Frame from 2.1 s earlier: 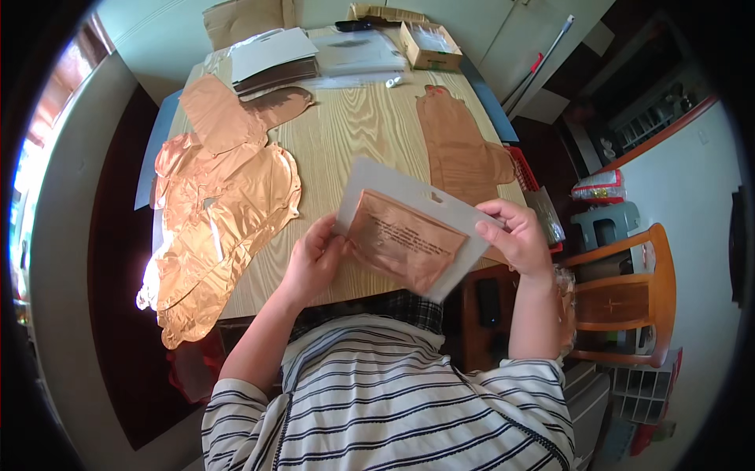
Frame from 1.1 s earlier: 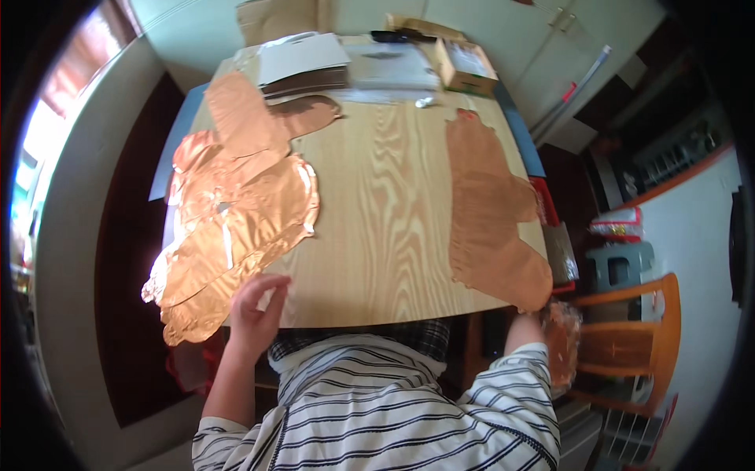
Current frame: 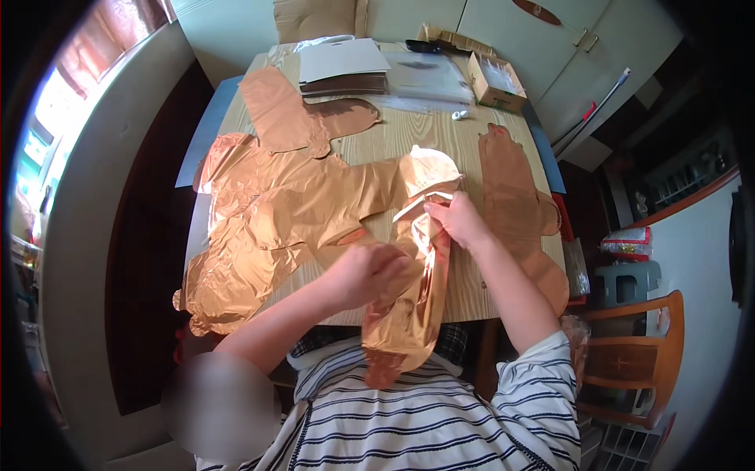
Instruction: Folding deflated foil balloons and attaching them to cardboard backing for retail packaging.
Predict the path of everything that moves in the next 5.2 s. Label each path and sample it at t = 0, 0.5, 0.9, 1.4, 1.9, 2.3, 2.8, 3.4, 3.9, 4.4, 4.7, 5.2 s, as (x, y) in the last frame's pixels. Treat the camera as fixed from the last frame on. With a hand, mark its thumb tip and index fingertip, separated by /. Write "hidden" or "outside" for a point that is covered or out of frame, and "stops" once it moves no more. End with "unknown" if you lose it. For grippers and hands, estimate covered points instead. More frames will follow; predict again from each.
rose-gold letter A foil balloon: (413, 247) (398, 237) (387, 229) (385, 250) (435, 237) (578, 289) (460, 209) (390, 242) (400, 224) (318, 238) stops
rose-gold letter A foil balloon: (307, 206) (316, 253) (319, 264) (321, 274) (279, 251) (281, 243) (315, 215) (288, 224) (300, 209) (280, 212) stops
rose-gold foil letter balloon with red valve: (517, 206) (517, 206) (517, 206) (517, 206) (517, 206) (517, 206) (517, 206) (517, 206) (517, 206) (520, 219) (520, 209) (559, 169)
left hand: (402, 266)/(398, 259) (353, 182)/(360, 168) (358, 197)/(339, 198) (375, 214)/(353, 205) (287, 195)/(262, 198) (262, 165)/(242, 159) (283, 149)/(282, 114) (273, 250)/(261, 204) (296, 233)/(287, 194) (346, 231)/(350, 194) (434, 252)/(453, 223) (504, 257)/(485, 167)
right hand: (423, 206)/(424, 209) (423, 211)/(412, 200) (423, 185)/(436, 166) (395, 185)/(393, 191) (525, 211)/(523, 194) (633, 280)/(633, 276) (392, 131)/(400, 145) (425, 231)/(420, 196) (418, 222)/(423, 199) (504, 187)/(510, 185) (529, 161)/(534, 169) (530, 99)/(523, 114)

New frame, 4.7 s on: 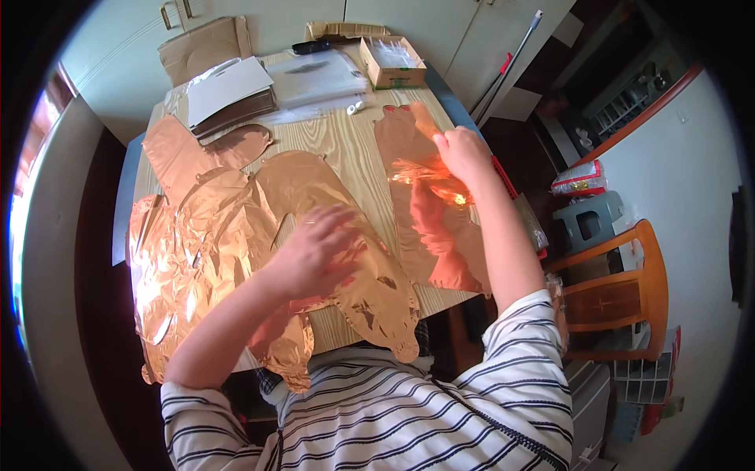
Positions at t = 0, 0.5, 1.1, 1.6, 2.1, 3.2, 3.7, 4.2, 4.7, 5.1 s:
rose-gold foil letter balloon with red valve: (431, 194) (419, 159) (333, 209) (329, 233) (329, 245) stops
left hand: (352, 265)/(362, 230) (410, 262)/(374, 164) (304, 184)/(311, 188) (293, 252)/(286, 271) (258, 303)/(239, 274) (182, 273)/(162, 252) (205, 272)/(188, 227) (251, 284)/(239, 236) (275, 293)/(264, 252) (260, 290)/(248, 259)
right hand: (437, 135)/(446, 141) (392, 74)/(392, 93) (319, 142)/(321, 142) (322, 146)/(331, 158) (328, 183)/(342, 154) (394, 303)/(393, 273) (385, 302)/(386, 259) (428, 227)/(435, 197) (432, 208)/(436, 183) (374, 258)/(372, 224)

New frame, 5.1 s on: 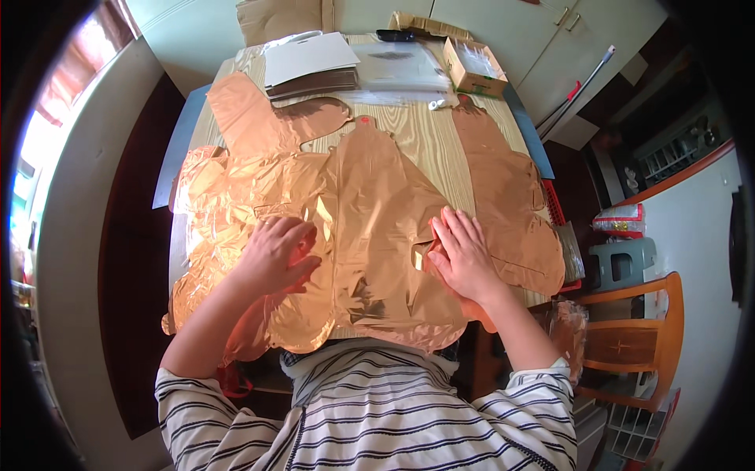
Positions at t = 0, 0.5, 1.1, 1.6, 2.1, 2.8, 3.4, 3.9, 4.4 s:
left hand: (315, 261)/(310, 227) (311, 210)/(307, 193) (279, 152)/(275, 145) (262, 138)/(254, 127) (251, 130)/(236, 123) (286, 136)/(278, 139) (278, 154)/(283, 146) (289, 158)/(290, 147) (285, 160)/(278, 144)
right hand: (434, 254)/(438, 220) (435, 260)/(445, 215) (318, 142)/(320, 127) (309, 145)/(306, 130) (298, 137)/(296, 133) (303, 130)/(296, 125) (290, 129)/(297, 128) (289, 126)/(296, 125) (293, 143)/(298, 132)

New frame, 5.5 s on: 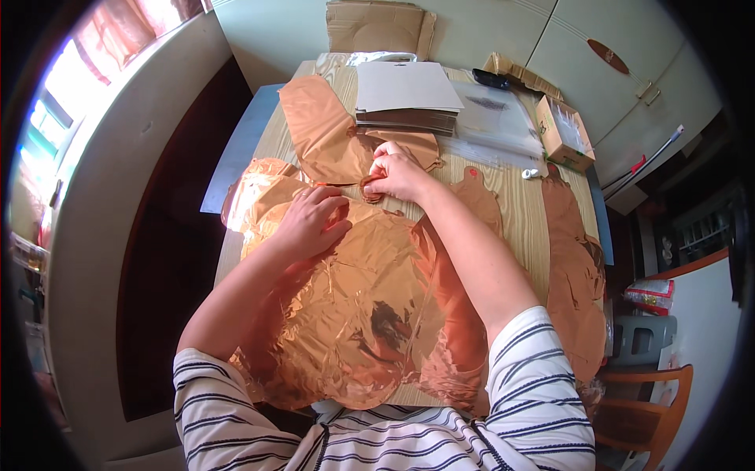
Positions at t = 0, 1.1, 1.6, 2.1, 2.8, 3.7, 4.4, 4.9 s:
rose-gold foil letter balloon with rounded arms: (336, 144) (341, 138) (357, 138) (296, 97) (161, 28) (453, 257) (483, 315) (478, 319)
left hand: (344, 225)/(345, 202) (356, 171)/(353, 161) (353, 141)/(345, 139) (255, 54)/(254, 58) unknown
right hand: (366, 189)/(375, 178) (365, 159)/(376, 157) (367, 185)/(381, 163) (354, 178)/(365, 145) (342, 186)/(351, 157) (528, 239)/(527, 239) (498, 394)/(498, 382) (487, 406)/(486, 396)

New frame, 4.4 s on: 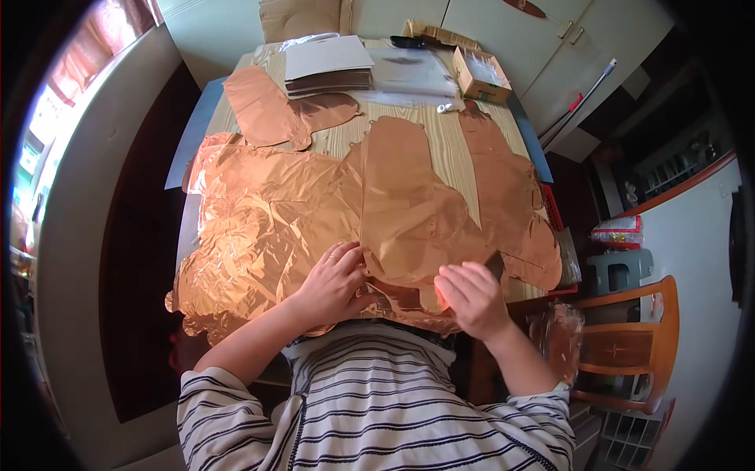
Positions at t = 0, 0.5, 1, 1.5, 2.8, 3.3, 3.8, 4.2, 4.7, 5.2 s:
rose-gold foil letter balloon with rounded arms: (413, 218) (410, 223) (404, 234) (406, 243) (410, 229) (410, 223) (405, 217) stops
left hand: (375, 297)/(375, 265) (372, 297)/(370, 269) (357, 281)/(359, 258) (362, 290)/(369, 265) (413, 267)/(424, 252) (410, 270)/(425, 250) (406, 276)/(425, 247) (402, 270)/(425, 247) (405, 267)/(427, 246) (421, 270)/(437, 254)
right hand: (446, 290)/(442, 277) (442, 309)/(437, 297) (436, 323)/(431, 311) (460, 344)/(462, 350) (468, 300)/(460, 303) (429, 315)/(434, 300) (441, 282)/(447, 262) (428, 287)/(436, 258) stops

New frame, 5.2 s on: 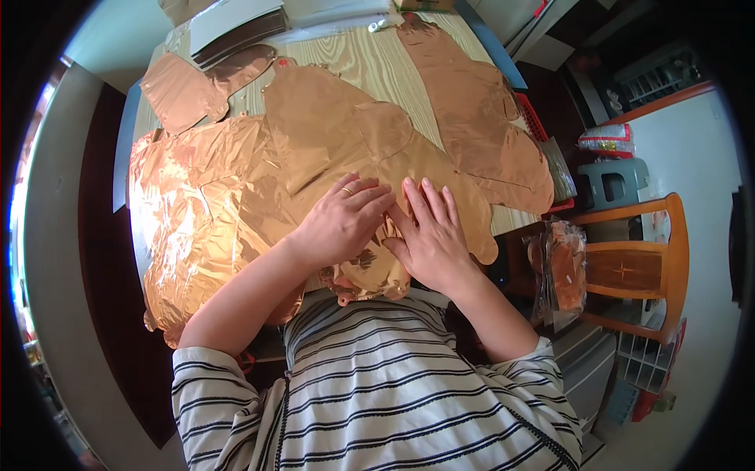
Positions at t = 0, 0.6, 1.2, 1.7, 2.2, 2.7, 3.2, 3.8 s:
rose-gold foil letter balloon with rounded arms: (344, 162) (335, 164) stops
right hand: (391, 238)/(392, 202) (413, 255)/(402, 233) (413, 268)/(405, 252) (400, 118)/(415, 101) (365, 105)/(373, 104) (377, 105)/(380, 97) (360, 140)/(349, 120) (367, 134)/(354, 116)

